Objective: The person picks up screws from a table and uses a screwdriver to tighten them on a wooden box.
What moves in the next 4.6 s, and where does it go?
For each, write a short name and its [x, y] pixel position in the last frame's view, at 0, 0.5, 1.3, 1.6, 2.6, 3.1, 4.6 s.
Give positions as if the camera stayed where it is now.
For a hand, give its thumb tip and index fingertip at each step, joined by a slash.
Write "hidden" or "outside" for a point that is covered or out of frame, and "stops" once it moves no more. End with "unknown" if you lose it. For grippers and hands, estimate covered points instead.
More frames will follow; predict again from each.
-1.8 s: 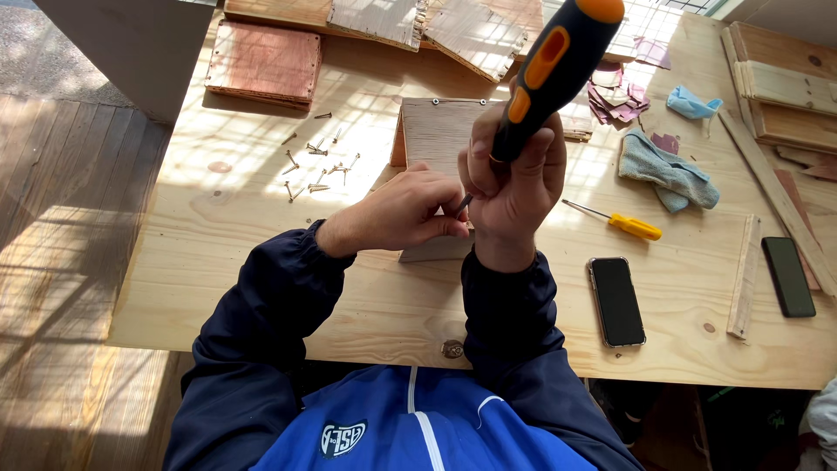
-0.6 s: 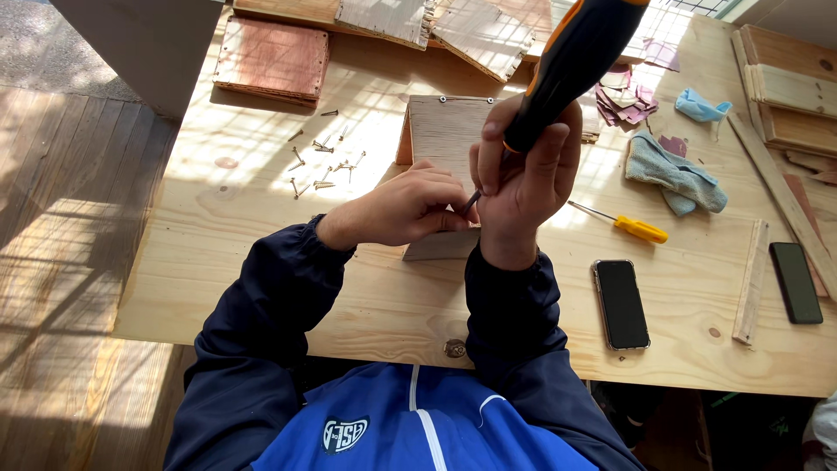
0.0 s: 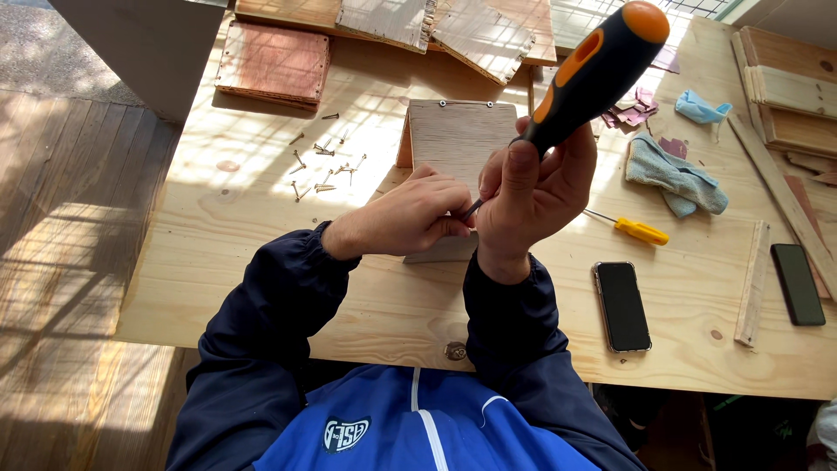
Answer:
black and orange screwdriver: [578, 94] [564, 109] [553, 121] [580, 112] [576, 80] [527, 99] [561, 71]
right hand: [527, 145]/[562, 110] [556, 163]/[525, 104] [460, 170]/[524, 147] [523, 154]/[532, 144] [525, 148]/[521, 119] [534, 170]/[470, 118] [528, 155]/[538, 92]

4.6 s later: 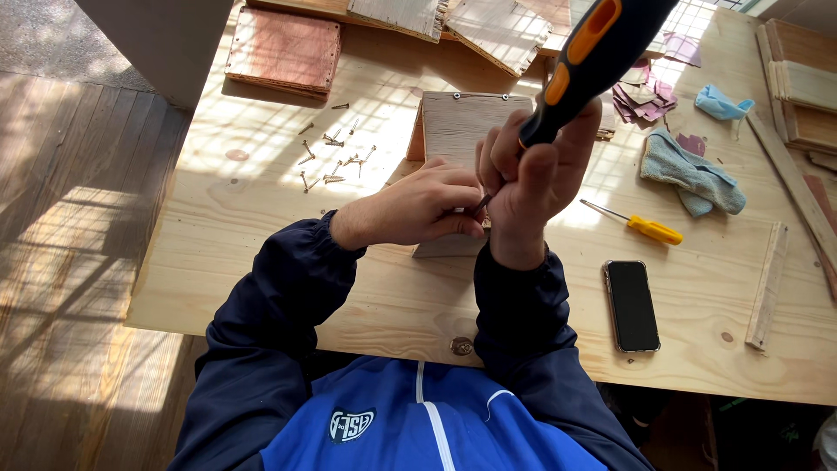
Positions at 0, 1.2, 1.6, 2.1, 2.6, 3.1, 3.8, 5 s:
black and orange screwdriver: [585, 65] [581, 68] [587, 88] [638, 79] [621, 87] [616, 111] [617, 96] [673, 106]
left hand: [482, 233]/[469, 220] [485, 233]/[459, 216] [483, 232]/[468, 222] [491, 234]/[477, 227] [492, 230]/[490, 230] [497, 242]/[473, 223] [489, 228]/[494, 214] [496, 241]/[471, 206]
right hand: [546, 153]/[559, 87] [528, 145]/[547, 123] [572, 140]/[499, 138] [576, 141]/[628, 106] [573, 151]/[564, 114] [583, 179]/[577, 101] [556, 169]/[565, 120] [561, 160]/[563, 104]

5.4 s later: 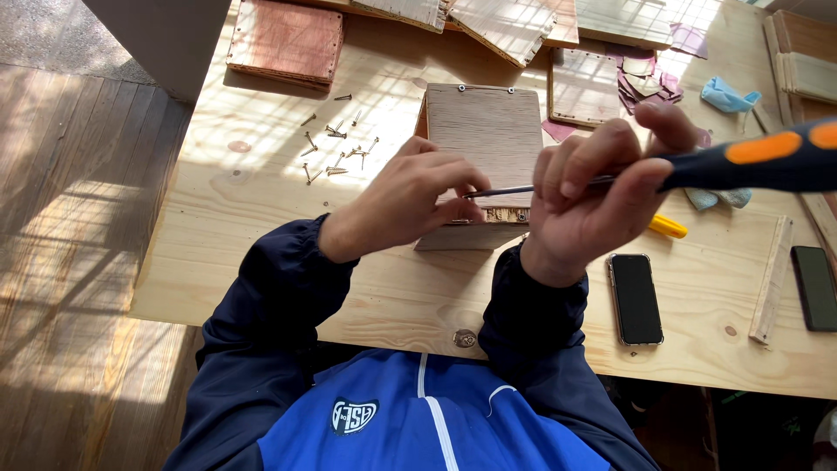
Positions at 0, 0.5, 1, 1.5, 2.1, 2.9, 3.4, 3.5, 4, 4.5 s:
black and orange screwdriver: [726, 165] [686, 76] [645, 81] [636, 91] [669, 98] [675, 113] [682, 118] [683, 116] [698, 87] [711, 84]
left hand: [486, 218]/[480, 196] [339, 106]/[349, 114] [381, 91]/[372, 89] [522, 211]/[529, 189] [550, 207]/[540, 205] [547, 209]/[540, 212] [550, 211]/[543, 212] [547, 210]/[544, 212] [537, 195]/[544, 175] [385, 136]/[403, 147]
right hand: [658, 172]/[639, 118] [648, 103]/[604, 108] [605, 99]/[581, 120] [590, 104]/[574, 125] [644, 122]/[652, 87] [657, 144]/[664, 95] [661, 147]/[669, 86] [658, 148]/[672, 84] [645, 119]/[679, 70] [669, 104]/[701, 58]

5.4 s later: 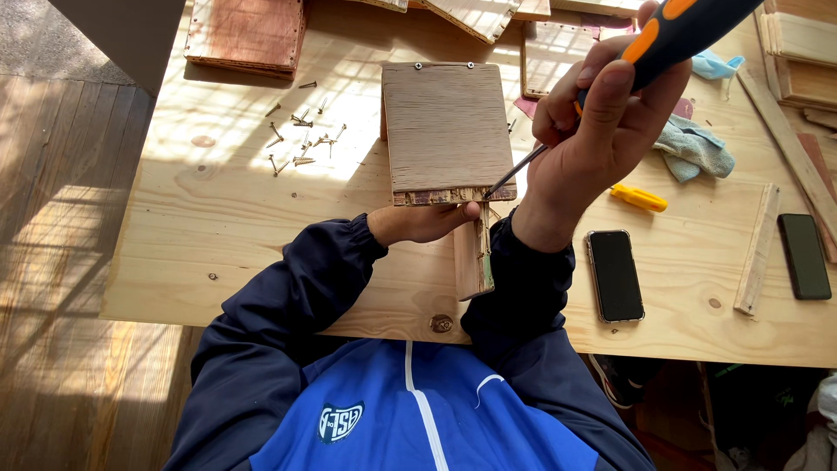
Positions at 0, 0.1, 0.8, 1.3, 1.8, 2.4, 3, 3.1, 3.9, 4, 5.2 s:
black and orange screwdriver: [654, 46] [640, 50] [600, 63] [596, 70] [620, 85] [635, 52] [641, 92] [646, 84] [606, 81] [590, 38] [631, 121]
right hand: [621, 64]/[646, 18] [602, 73]/[631, 20] [558, 104]/[573, 50] [579, 111]/[576, 48] [615, 135]/[572, 49] [618, 101]/[583, 29] [624, 156]/[560, 128] [637, 145]/[569, 93] [602, 134]/[564, 51] [565, 84]/[600, 22] [653, 171]/[549, 135]

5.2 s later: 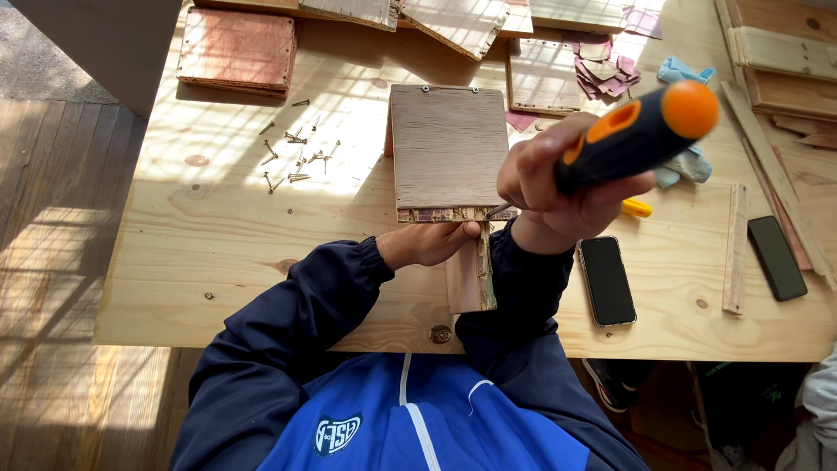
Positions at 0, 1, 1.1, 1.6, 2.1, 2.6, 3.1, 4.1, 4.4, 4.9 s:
black and orange screwdriver: [623, 141] [673, 94] [667, 101] [638, 142] [647, 113] [680, 115] [624, 106] [671, 66] [668, 105] [697, 155]
left hand: [474, 225]/[482, 221] [478, 229]/[494, 222] [479, 231]/[500, 215] [480, 231]/[502, 211] [480, 231]/[498, 216] [481, 231]/[495, 224] [484, 229]/[502, 217] [480, 230]/[487, 232] [481, 231]/[495, 225] [478, 229]/[489, 224]
right hand: [644, 186]/[547, 155] [650, 121]/[633, 70] [662, 142]/[606, 98] [631, 193]/[573, 132] [670, 146]/[576, 127] [690, 144]/[674, 65] [665, 157]/[556, 103] [628, 96]/[650, 42] [668, 157]/[609, 88] [709, 205]/[663, 115]

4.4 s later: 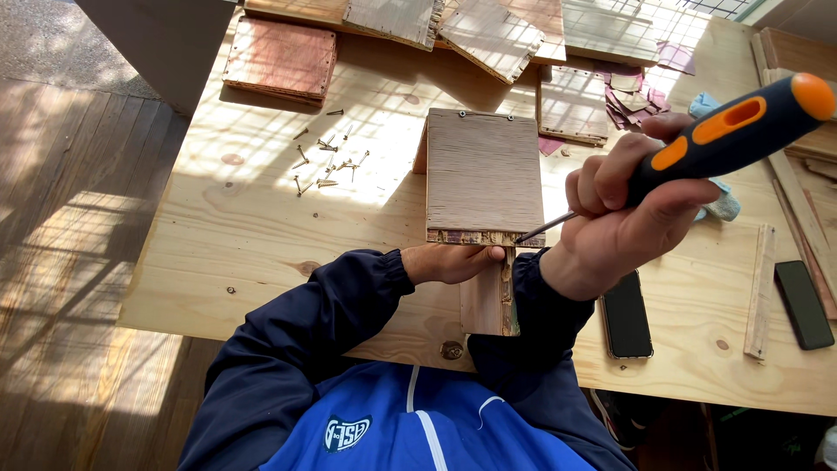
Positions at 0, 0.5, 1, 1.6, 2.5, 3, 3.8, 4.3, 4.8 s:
black and orange screwdriver: [706, 144] [733, 195] [727, 174] [721, 153] [707, 178] [740, 197] [717, 185] [716, 201] [737, 149]
right hand: [703, 195]/[645, 122] [742, 245]/[701, 154] [749, 212]/[683, 149] [713, 198]/[690, 116] [694, 217]/[694, 129] [800, 245]/[720, 184] [702, 240]/[652, 170] [705, 228]/[631, 224] [712, 185]/[708, 109]

